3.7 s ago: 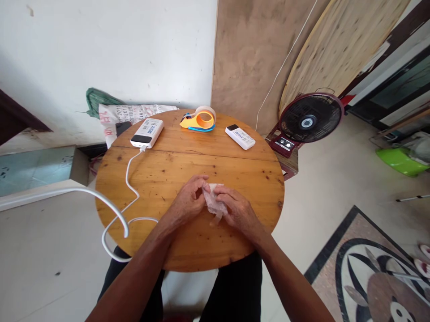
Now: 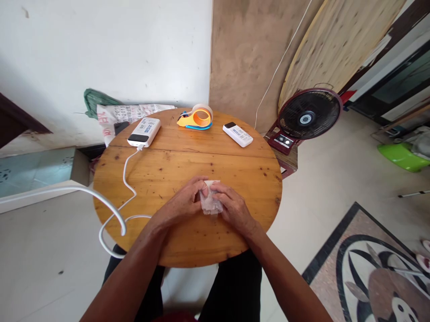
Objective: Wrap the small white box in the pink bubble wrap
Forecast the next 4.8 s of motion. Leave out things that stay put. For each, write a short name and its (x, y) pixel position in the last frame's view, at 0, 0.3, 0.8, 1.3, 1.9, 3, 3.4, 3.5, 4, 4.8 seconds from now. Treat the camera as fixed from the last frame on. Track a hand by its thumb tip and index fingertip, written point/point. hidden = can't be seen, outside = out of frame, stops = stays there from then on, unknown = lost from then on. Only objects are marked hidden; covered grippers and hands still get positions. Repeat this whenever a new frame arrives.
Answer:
left hand: (209, 200)/(206, 198) (210, 197)/(206, 193) (206, 186)/(206, 187) (209, 189)/(210, 182) stops
right hand: (218, 201)/(210, 200) (220, 199)/(212, 196) (208, 203)/(208, 182) (207, 199)/(210, 179) (208, 199)/(209, 180) (209, 196)/(207, 182) (209, 195)/(206, 182) (210, 194)/(206, 182) stops

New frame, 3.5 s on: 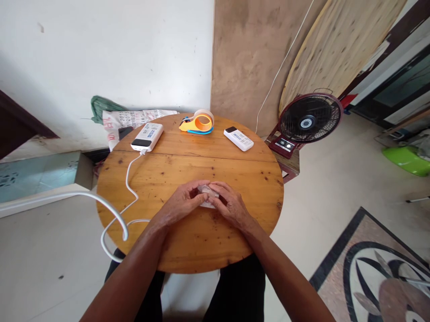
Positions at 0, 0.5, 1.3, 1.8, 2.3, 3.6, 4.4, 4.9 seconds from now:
right hand: (211, 198)/(207, 186) (212, 198)/(207, 186) (214, 196)/(208, 185) (218, 195)/(210, 189) (217, 195)/(212, 193) (215, 197)/(211, 197) (214, 201)/(209, 199) (218, 201)/(217, 181)

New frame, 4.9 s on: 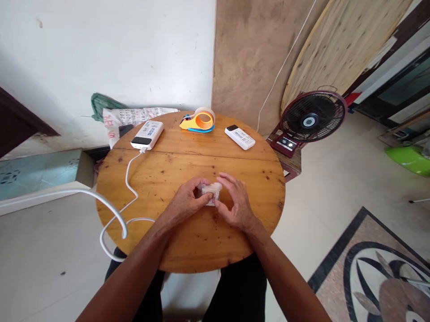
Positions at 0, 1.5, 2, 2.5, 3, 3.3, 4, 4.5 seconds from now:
left hand: (211, 195)/(210, 184) (209, 187)/(205, 174) (209, 187)/(205, 175) (203, 188)/(201, 171) (190, 180)/(192, 170) (196, 182)/(197, 173) (203, 185)/(203, 175) (201, 183)/(201, 174)
right hand: (219, 200)/(218, 180) (214, 200)/(217, 176) (215, 197)/(211, 185) (222, 193)/(220, 183) (227, 188)/(221, 180) (221, 192)/(217, 181) (223, 193)/(216, 186) (221, 193)/(215, 185)

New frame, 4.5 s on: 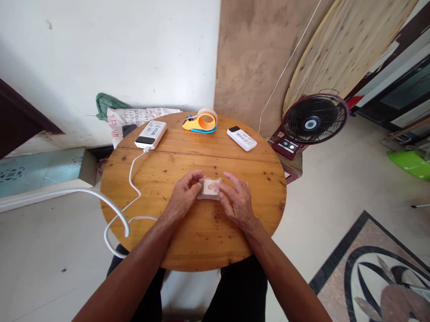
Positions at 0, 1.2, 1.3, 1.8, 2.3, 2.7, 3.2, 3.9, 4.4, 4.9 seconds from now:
right hand: (222, 193)/(217, 185) (226, 189)/(223, 179) (228, 185)/(226, 173) (216, 175)/(214, 167) (215, 170)/(214, 172) (213, 181)/(210, 183) (214, 193)/(209, 192) (218, 185)/(213, 189) (218, 183)/(212, 185) (229, 164)/(225, 167)

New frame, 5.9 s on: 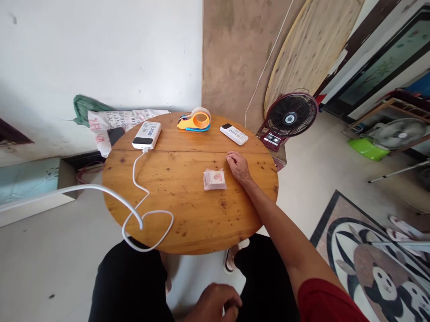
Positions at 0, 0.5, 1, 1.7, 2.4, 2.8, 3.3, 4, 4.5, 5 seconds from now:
left hand: (234, 312)/(242, 309) (242, 271)/(251, 267) (224, 186)/(210, 167) (197, 176)/(199, 169) (220, 193)/(222, 178) (219, 199)/(224, 185) (218, 199)/(224, 187) (218, 198)/(222, 180) stops
right hand: (229, 157)/(226, 160) (229, 158)/(225, 160) (229, 158)/(226, 161) (231, 156)/(228, 159) (224, 160)/(219, 157) (220, 165)/(216, 163) (216, 168)/(213, 172) (218, 169)/(216, 172) (220, 172)/(217, 174) (221, 176)/(218, 179)

